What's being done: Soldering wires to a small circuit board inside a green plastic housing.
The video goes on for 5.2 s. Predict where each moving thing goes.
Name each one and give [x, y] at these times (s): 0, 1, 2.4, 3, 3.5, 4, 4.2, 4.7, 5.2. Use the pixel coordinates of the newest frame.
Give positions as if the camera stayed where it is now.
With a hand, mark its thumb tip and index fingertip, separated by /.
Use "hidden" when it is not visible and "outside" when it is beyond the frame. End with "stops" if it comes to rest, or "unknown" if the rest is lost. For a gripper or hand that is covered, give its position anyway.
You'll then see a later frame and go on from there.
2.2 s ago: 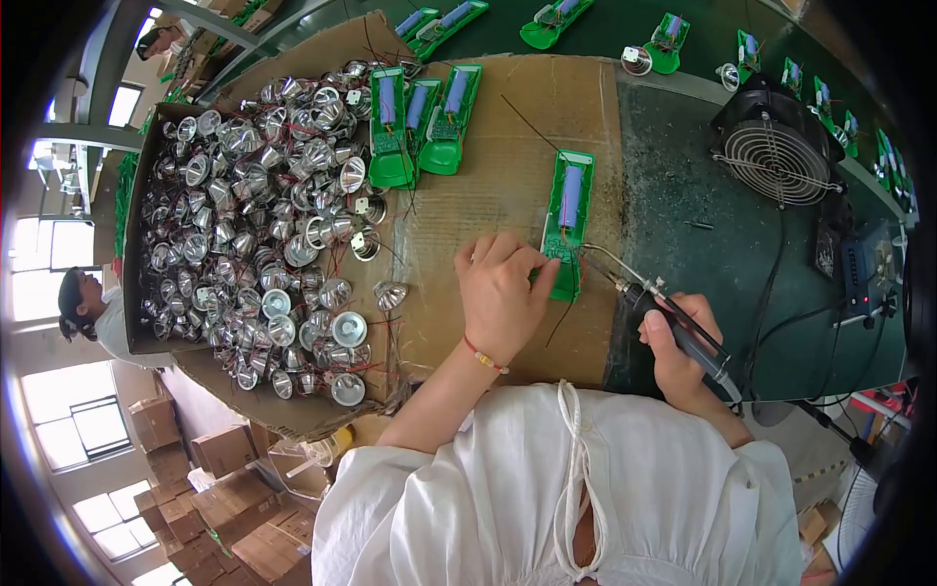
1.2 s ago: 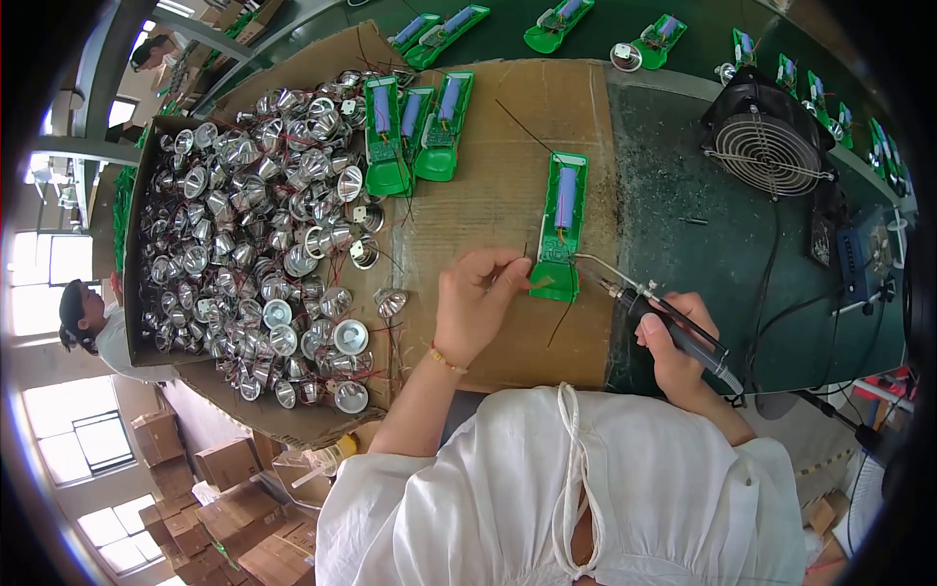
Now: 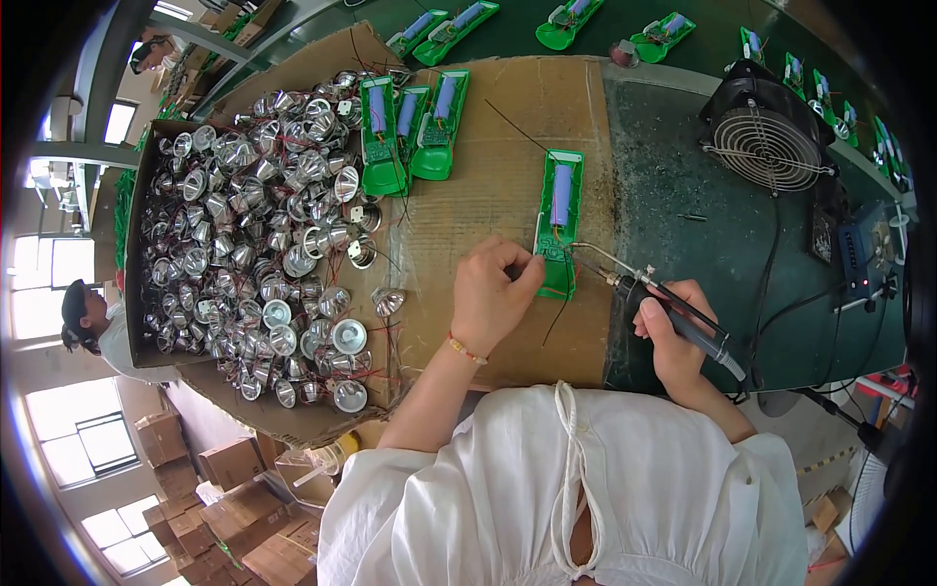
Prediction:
soldering iron with solder feeder: [676, 318] [672, 323] [712, 301] [702, 297] [723, 281] [725, 285] [723, 290] [716, 300] [658, 331]
green housing with battery: [559, 224] [559, 224] [542, 61] [574, 18] stops
green housing with battery: [568, 21] [568, 21] [568, 21] [601, 44] [550, 238] stops
silver reflector cup with wires: hidden hidden [521, 124] [526, 46] stops
silver reflector cup with wires: [387, 300] [387, 300] hidden hidden hidden [427, 288] [444, 261] [473, 270] hidden
left hand: [536, 258]/[527, 265] [541, 260]/[536, 257] [525, 86]/[519, 94] [601, 79]/[601, 41] [417, 272]/[375, 234] [423, 281]/[409, 267] [425, 259]/[411, 242] [469, 258]/[466, 249] [529, 275]/[520, 282]
right hand: [645, 300]/[652, 293] [634, 307]/[646, 301] [681, 276]/[687, 274] [673, 275]/[679, 274] [700, 254]/[701, 254] [697, 259]/[698, 255] [695, 259]/[697, 256] [688, 273]/[692, 267] [618, 316]/[633, 306]

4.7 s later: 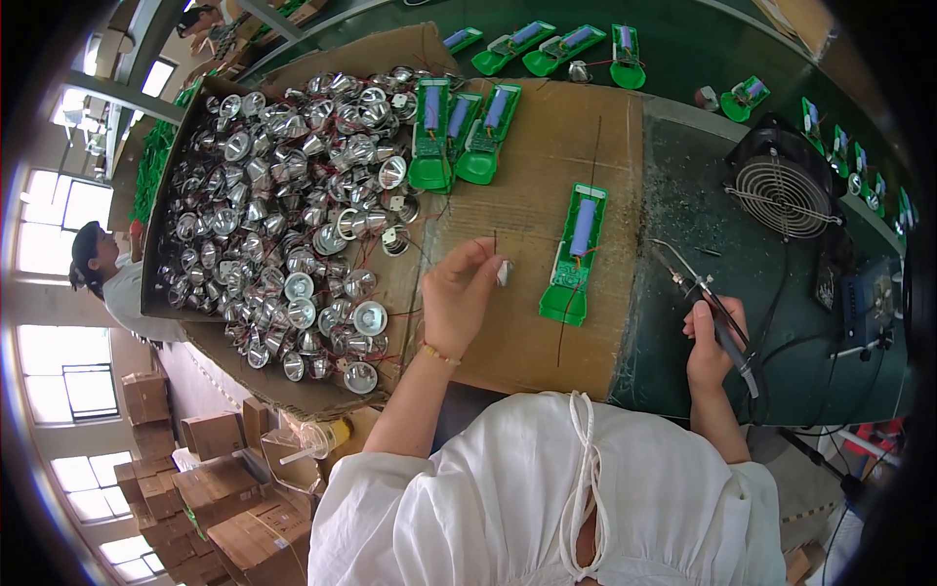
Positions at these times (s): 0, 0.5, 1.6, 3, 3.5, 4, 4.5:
soldering iron with solder feeder: [722, 330] [666, 352] [675, 350] [680, 358] [690, 344] [716, 336] [702, 340]
green housing with battery: [574, 255] [575, 253] [574, 254] [579, 255] [576, 253] [689, 130] [747, 88]
green housing with battery: [564, 50] [564, 50] [564, 50] [564, 50] [564, 50] [564, 50] [600, 53]
silver reflector cup with wires: [501, 272] hidden hidden hidden hidden [654, 186] [720, 98]
left hand: [497, 261]/[495, 253] [551, 286]/[542, 292] [550, 285]/[542, 289] [563, 302]/[556, 301] [559, 306]/[554, 304] [650, 159]/[638, 167] [622, 46]/[620, 20]
right hand: [699, 302]/[703, 297] [631, 334]/[645, 326] [646, 331]/[654, 323] [642, 338]/[652, 335] [667, 324]/[674, 320] [684, 301]/[689, 301] [673, 311]/[686, 308]

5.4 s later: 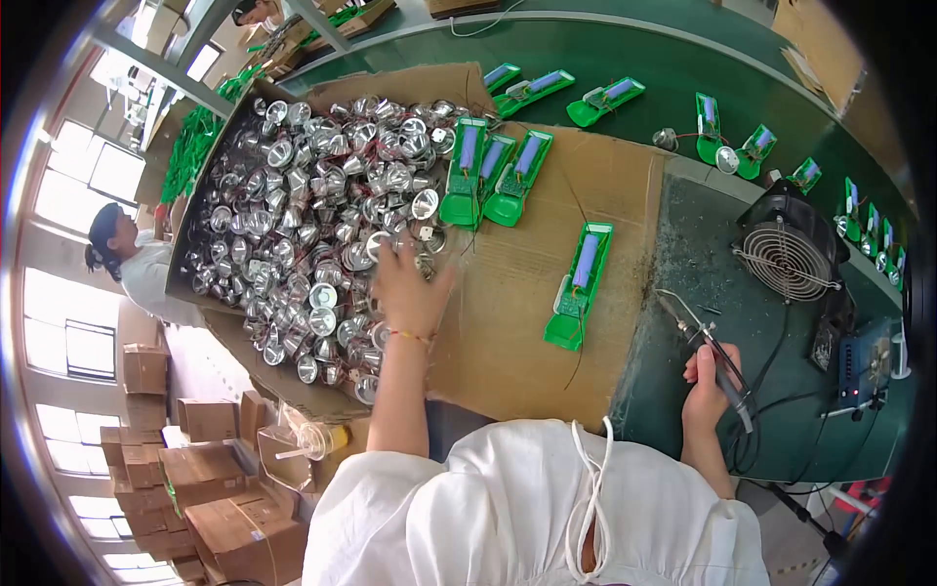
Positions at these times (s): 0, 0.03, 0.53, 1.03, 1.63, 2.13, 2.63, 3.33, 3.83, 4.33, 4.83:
soldering iron with solder feeder: [722, 375] [721, 375] [725, 373] [693, 384] [676, 397] [668, 393] [666, 392] [676, 404] [675, 403] [670, 389] [667, 384]
silver reflector cup with wires: [425, 265] [426, 266] [458, 285] [529, 351] [540, 353] [550, 354] [545, 358] hidden hidden hidden hidden
left hand: [451, 268]/[411, 225] [455, 277]/[421, 233] [472, 299]/[475, 286] [546, 316]/[541, 317] [569, 317]/[561, 319] [572, 319]/[563, 321] [569, 324]/[560, 325] [563, 357]/[568, 342] [557, 316]/[550, 314] [566, 315]/[557, 315] [568, 317]/[559, 323]
right hand: [705, 345]/[705, 345] [704, 343]/[704, 343] [710, 345]/[711, 344] [671, 368]/[681, 362] [641, 374]/[655, 369] [641, 375]/[653, 370] [637, 373]/[648, 369] [653, 378]/[662, 376] [650, 380]/[659, 373] [640, 364]/[650, 360] [636, 360]/[645, 359]

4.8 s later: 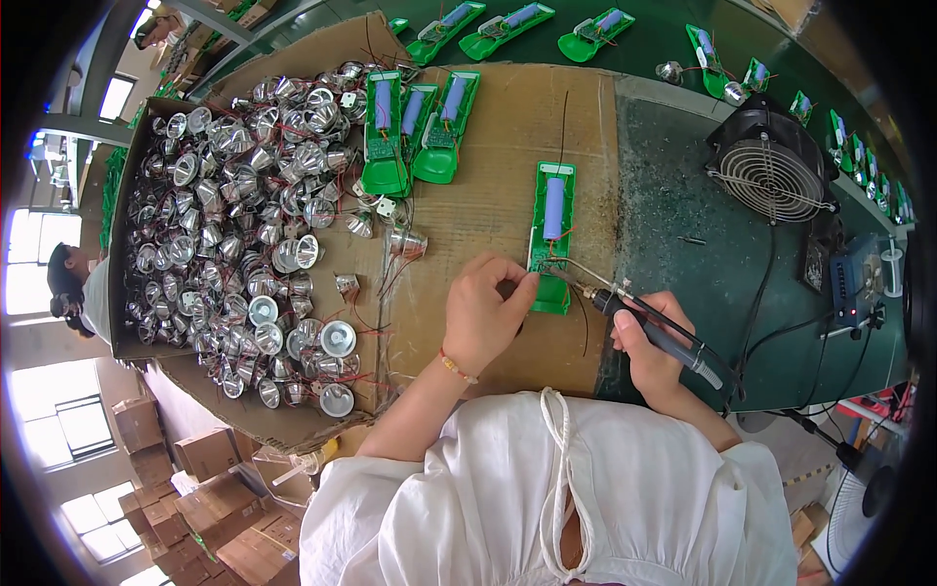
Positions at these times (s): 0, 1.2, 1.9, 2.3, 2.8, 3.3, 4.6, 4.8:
soldering iron with solder feeder: [659, 334] [692, 325] [701, 320] [713, 319] [720, 330] [712, 345] [662, 335] [665, 333]
green housing with battery: [550, 237] [703, 42] [712, 56] stops
green housing with battery: [596, 34] [596, 34] [574, 196] [553, 246] stops
silver reflector cup with wires: [408, 245] [408, 245] [408, 245] [408, 245] [408, 245] [433, 296] hidden hidden
left hand: [531, 275]/[522, 283] [659, 41]/[644, 40] [522, 235]/[512, 243] [461, 272]/[451, 251] [437, 309]/[406, 320] [431, 229]/[442, 244] [535, 280]/[530, 290] [535, 279]/[529, 290]
right hand: [618, 312]/[628, 308] [659, 298]/[667, 296] [672, 290]/[677, 292] [686, 287]/[690, 289] [693, 296]/[695, 292] [689, 311]/[690, 306] [621, 315]/[630, 309] [621, 312]/[629, 307]

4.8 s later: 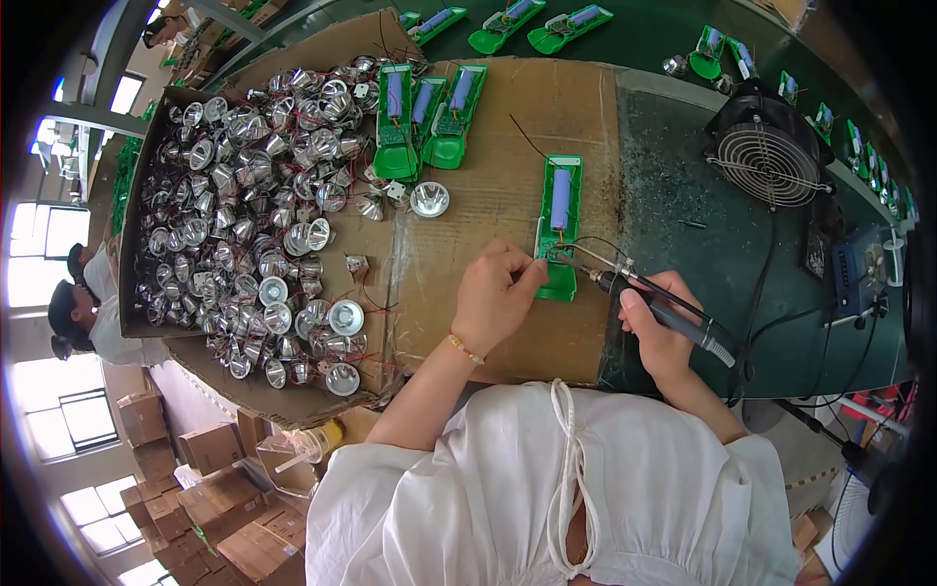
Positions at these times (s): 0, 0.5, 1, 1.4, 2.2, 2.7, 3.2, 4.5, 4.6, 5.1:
soldering iron with solder feeder: [668, 314] [679, 326] [674, 327] [680, 330] [707, 315] [705, 313] [714, 304] [696, 356] [683, 356] [660, 341]
green housing with battery: [558, 229] [560, 229] [561, 227] [558, 227] [650, 84] [697, 52] stops
green housing with battery: [570, 28] [570, 28] [570, 28] [570, 28] [570, 28] [606, 41] [554, 247] stops
silver reflector cup with wires: hidden hidden hidden hidden [625, 161] [666, 65] stops
silver reflector cup with wires: [429, 199] [429, 199] [429, 199] [429, 199] [429, 199] [429, 199] [429, 199] [481, 308] [495, 327] hidden
left hand: [540, 262]/[534, 274] [542, 263]/[536, 273] [551, 265]/[540, 270] [548, 263]/[537, 271] [604, 120]/[593, 126] [586, 81]/[587, 43] [429, 241]/[384, 204] [482, 274]/[481, 265] [502, 281]/[499, 279] [529, 281]/[525, 290]
right hand: [624, 293]/[632, 288] [640, 302]/[648, 294] [635, 304]/[642, 302] [648, 306]/[654, 298] [677, 281]/[682, 280] [671, 279]/[676, 282] [684, 272]/[689, 275] [661, 333]/[670, 322] [641, 337]/[653, 325] [621, 322]/[633, 314]

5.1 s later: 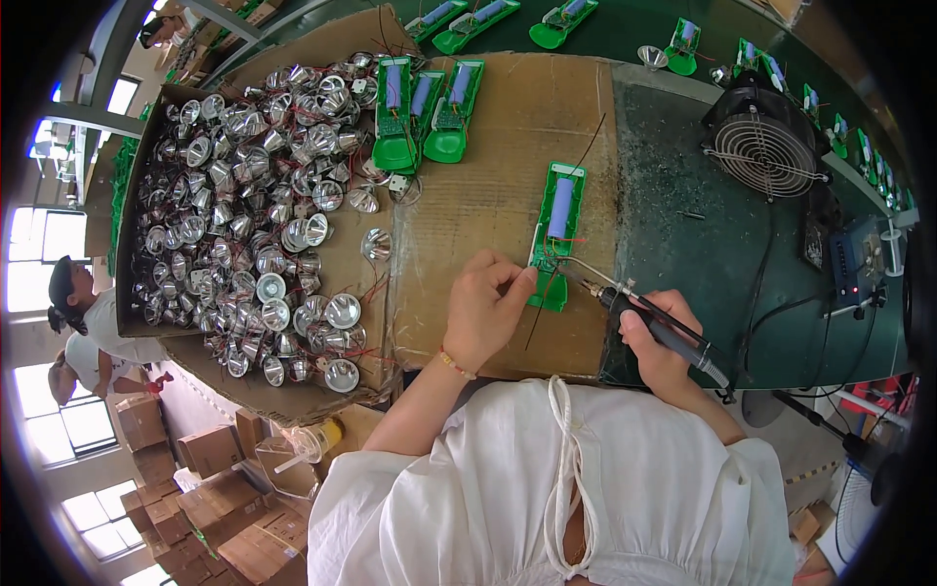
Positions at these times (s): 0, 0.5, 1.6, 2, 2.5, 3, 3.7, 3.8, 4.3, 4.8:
soldering iron with solder feeder: [663, 331] [660, 329] [671, 336] [670, 337] [658, 350] [679, 341] [703, 305] [699, 298] [705, 296] [714, 290]
green housing with battery: [555, 237] [557, 235] [556, 237] [559, 237] [559, 237] [560, 234] [669, 47] [682, 26] stops
green housing with battery: [564, 21] [564, 21] [564, 21] [564, 21] [564, 21] [564, 21] [564, 21] [625, 13] [573, 111] [532, 213]
silver reflector cup with wires: hidden hidden hidden hidden hidden hidden [649, 106] [666, 59] stops
left hand: [531, 272]/[526, 282] [533, 270]/[528, 285] [533, 267]/[527, 283] [540, 274]/[529, 282] [543, 275]/[534, 283] [542, 273]/[532, 282] [625, 72]/[615, 76] [630, 40]/[619, 26] [576, 151]/[576, 99] [424, 231]/[399, 198]
right hand: [623, 313]/[636, 305] [621, 311]/[632, 305] [636, 317]/[645, 306] [630, 316]/[639, 308] [616, 327]/[634, 322] [642, 315]/[652, 306] [669, 273]/[676, 274] [668, 271]/[675, 273] [672, 265]/[678, 267] [684, 257]/[689, 261]

